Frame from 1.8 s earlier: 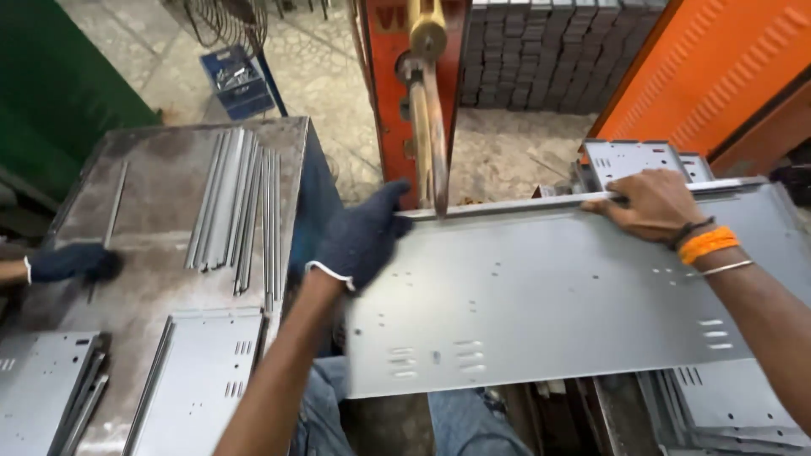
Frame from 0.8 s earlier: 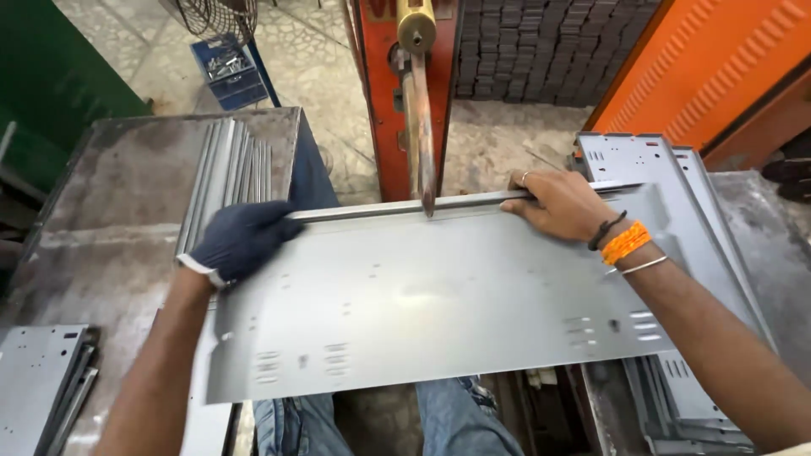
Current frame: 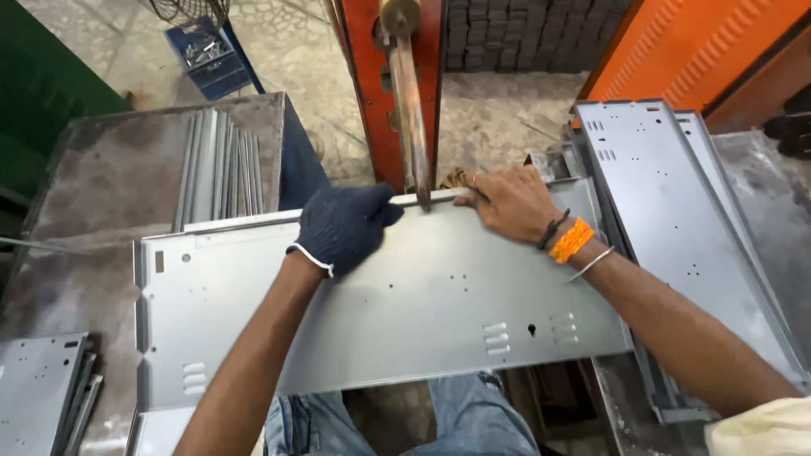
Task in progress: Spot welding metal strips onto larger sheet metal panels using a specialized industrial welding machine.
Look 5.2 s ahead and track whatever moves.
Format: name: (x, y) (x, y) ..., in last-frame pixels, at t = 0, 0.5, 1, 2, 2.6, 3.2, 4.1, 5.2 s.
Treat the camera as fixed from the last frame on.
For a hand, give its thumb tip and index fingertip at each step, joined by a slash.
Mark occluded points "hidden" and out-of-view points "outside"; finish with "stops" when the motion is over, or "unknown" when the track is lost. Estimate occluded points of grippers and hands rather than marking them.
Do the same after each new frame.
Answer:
gray perforated sheet metal panel: (380, 299) (349, 306) (325, 326) (278, 348) (308, 389) outside outside (181, 370)
long pale metal guide bar: (380, 204) (338, 211) (314, 226) (273, 247) (293, 289) (362, 388) (541, 384) (376, 374)
thin gray metal strip: (399, 208) (377, 213) (342, 228) (298, 246) (320, 285) (389, 387) outside hidden
left hand: (401, 215)/(394, 208) (367, 221)/(360, 216) (337, 231)/(328, 231) (291, 248)/(286, 242) (319, 293)/(309, 292) (392, 413)/(375, 389) (312, 410)/(303, 408) (326, 349)/(341, 346)
right hand: (463, 204)/(484, 206) (461, 208)/(479, 199) (484, 199)/(473, 192) (457, 200)/(456, 196) (481, 238)/(491, 236) (468, 397)/(458, 364) (591, 415)/(601, 403) (424, 403)/(437, 402)

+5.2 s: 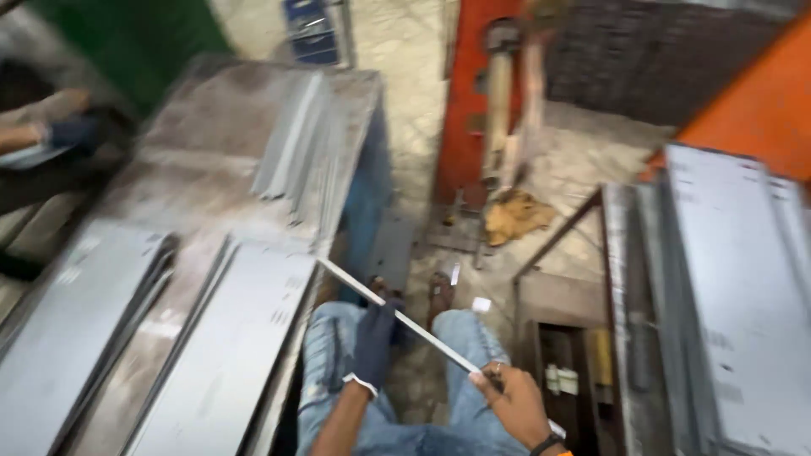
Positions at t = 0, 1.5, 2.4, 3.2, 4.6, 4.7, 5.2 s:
gray perforated sheet metal panel: (748, 298) (694, 272) (517, 230) (509, 192) (518, 186) stops
long pale metal guide bar: (431, 339) outside (627, 235) (548, 139) (558, 133) stops
left hand: (391, 306)/(403, 308) (641, 301)/(632, 291) (461, 294)/(452, 274) (440, 239)/(445, 234) (325, 208)/(324, 208) (329, 216)/(328, 217) (335, 216)/(337, 200)
right hand: (473, 376)/(482, 379) (793, 345)/(777, 354) (607, 278)/(597, 304) (553, 138)/(578, 116) (584, 150)/(601, 160) (585, 152)/(606, 171) (585, 153)/(604, 170)

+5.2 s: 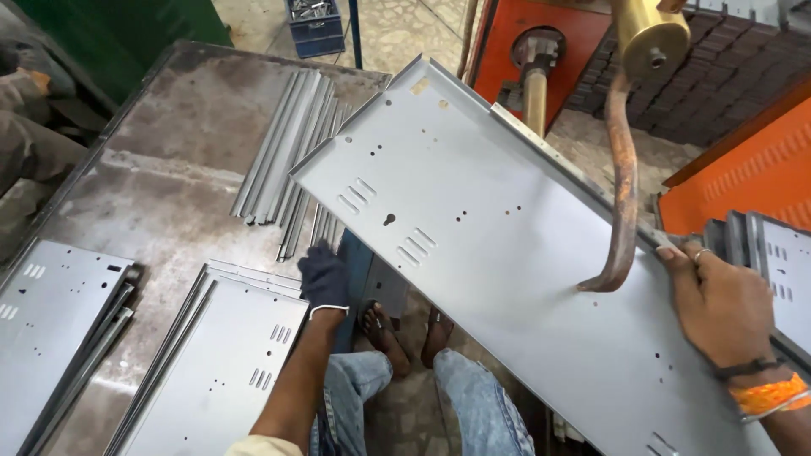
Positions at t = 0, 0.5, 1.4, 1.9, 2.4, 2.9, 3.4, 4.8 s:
gray perforated sheet metal panel: (560, 269) (563, 272) (564, 274) (568, 273) (570, 273) (553, 305) (545, 312) (582, 330)
long pale metal guide bar: (627, 215) (629, 218) (630, 223) (631, 221) (637, 224) (635, 232) (603, 222) (598, 233)
thin gray metal strip: hidden hidden hidden (310, 199) (311, 202) (265, 142) (435, 266) (589, 242)
left hand: (334, 263)/(338, 243) (328, 251)/(328, 257) (301, 235)/(302, 235) (289, 242)/(291, 241) (304, 261)/(297, 260) (200, 302)/(212, 293) (256, 251)/(267, 250) (372, 217)/(373, 212)
right hand: (669, 258)/(689, 281) (671, 261)/(687, 280) (669, 264)/(687, 282) (668, 260)/(687, 281) (671, 262)/(688, 282) (643, 243)/(659, 239) (617, 224)/(611, 222) (621, 238)/(630, 239)

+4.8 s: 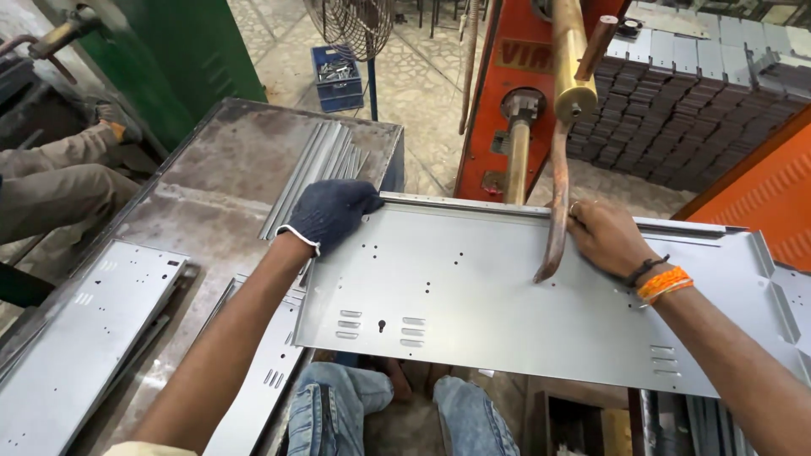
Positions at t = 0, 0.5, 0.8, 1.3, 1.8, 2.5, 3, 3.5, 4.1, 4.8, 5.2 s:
gray perforated sheet metal panel: (539, 291) (541, 291) (541, 292) (536, 296) (532, 335) (553, 374) (613, 385) (676, 392) (737, 415) (484, 361) (453, 351)
long pale metal guide bar: (545, 213) (542, 211) (540, 212) (546, 213) (546, 247) (573, 277) (623, 286) (678, 288) (723, 303) (518, 268) (486, 263)
thin gray metal strip: (539, 220) (540, 219) (537, 219) (542, 220) (545, 255) (570, 286) (621, 293) (668, 295) (712, 310) (515, 276) (510, 278)
left hand: (371, 203)/(373, 201) (380, 197)/(381, 191) (368, 169)/(379, 168) (385, 205)/(394, 194) (383, 237)/(376, 229) (406, 259)/(404, 248) (452, 266)/(451, 261) (502, 257)/(501, 230) (514, 229)/(522, 197) (359, 248)/(352, 233) (517, 284)/(502, 271)
right hand: (569, 221)/(578, 224) (571, 222)/(579, 227) (567, 223)/(552, 208) (570, 223)/(562, 220) (558, 257)/(570, 254) (580, 286)/(601, 293) (631, 291)/(665, 312) (648, 290)/(675, 284) (711, 309)/(744, 310) (598, 288)/(616, 297) (564, 285)/(582, 294)

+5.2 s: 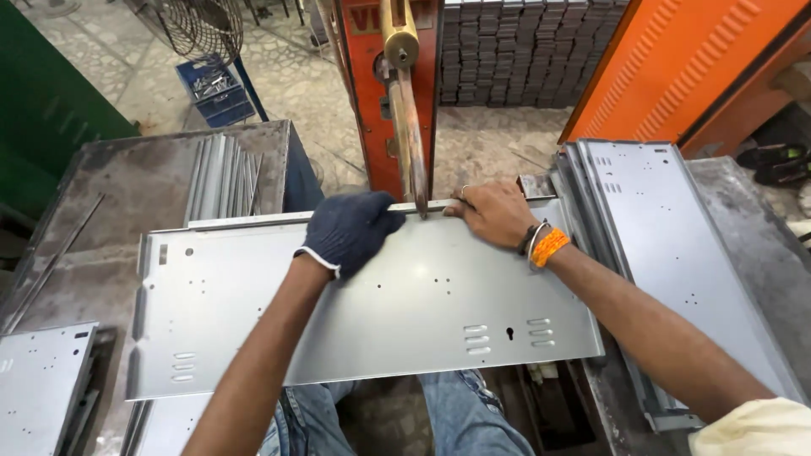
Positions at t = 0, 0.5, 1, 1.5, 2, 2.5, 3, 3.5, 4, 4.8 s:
gray perforated sheet metal panel: (370, 298) (375, 299) (314, 329) (316, 322) (283, 344) (325, 382) outside outside outside outside
long pale metal guide bar: (374, 210) (372, 211) (309, 230) (305, 233) (273, 246) (289, 284) (352, 371) (366, 380) (377, 381) (513, 309)
thin gray metal strip: (399, 215) (410, 213) (347, 230) (342, 231) (311, 243) (332, 272) (404, 360) (398, 380) (395, 383) hidden
left hand: (401, 218)/(388, 212) (406, 216)/(388, 221) (343, 232)/(327, 239) (343, 234)/(327, 240) (308, 247)/(292, 251) (333, 276)/(319, 280) (404, 361)/(388, 363) (405, 394)/(385, 379) (405, 397)/(385, 384) (284, 382)/(276, 383)
right hand: (448, 205)/(468, 208) (450, 208)/(465, 206) (453, 202)/(462, 200) (461, 205)/(461, 204) (449, 202)/(450, 202) (543, 177)/(539, 167) (487, 378)/(471, 328) (485, 373)/(470, 341) (410, 384)/(424, 369) (550, 331)/(558, 324)

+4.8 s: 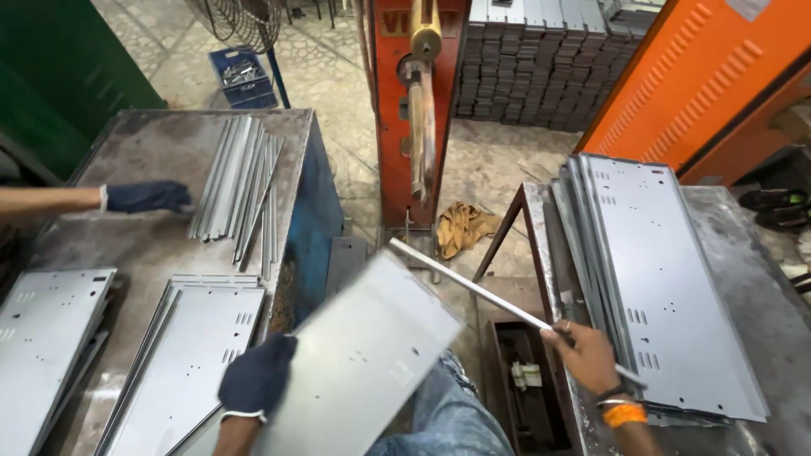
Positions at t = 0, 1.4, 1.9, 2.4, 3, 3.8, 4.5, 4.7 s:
gray perforated sheet metal panel: (329, 399) (306, 262) (306, 262) hidden hidden hidden hidden hidden
gray perforated sheet metal panel: (665, 281) (665, 281) (665, 281) (665, 281) (665, 281) (662, 267) (677, 320) (655, 298)
long pale metal guide bar: (513, 310) (547, 339) (639, 317) (641, 306) (641, 307) (751, 336) (741, 424) (718, 399)
left hand: (293, 344)/(284, 346) (491, 299)/(501, 299) (531, 306)/(538, 310) (549, 310)/(556, 313) (627, 341)/(631, 307) (601, 342)/(635, 321) (623, 323)/(620, 311) (600, 303)/(599, 298)
right hand: (545, 333)/(554, 330) (533, 341)/(546, 343) (621, 302)/(642, 313) (629, 299)/(640, 299) (628, 299)/(636, 300) (733, 322)/(748, 329) (721, 401)/(723, 410) (691, 384)/(687, 376)

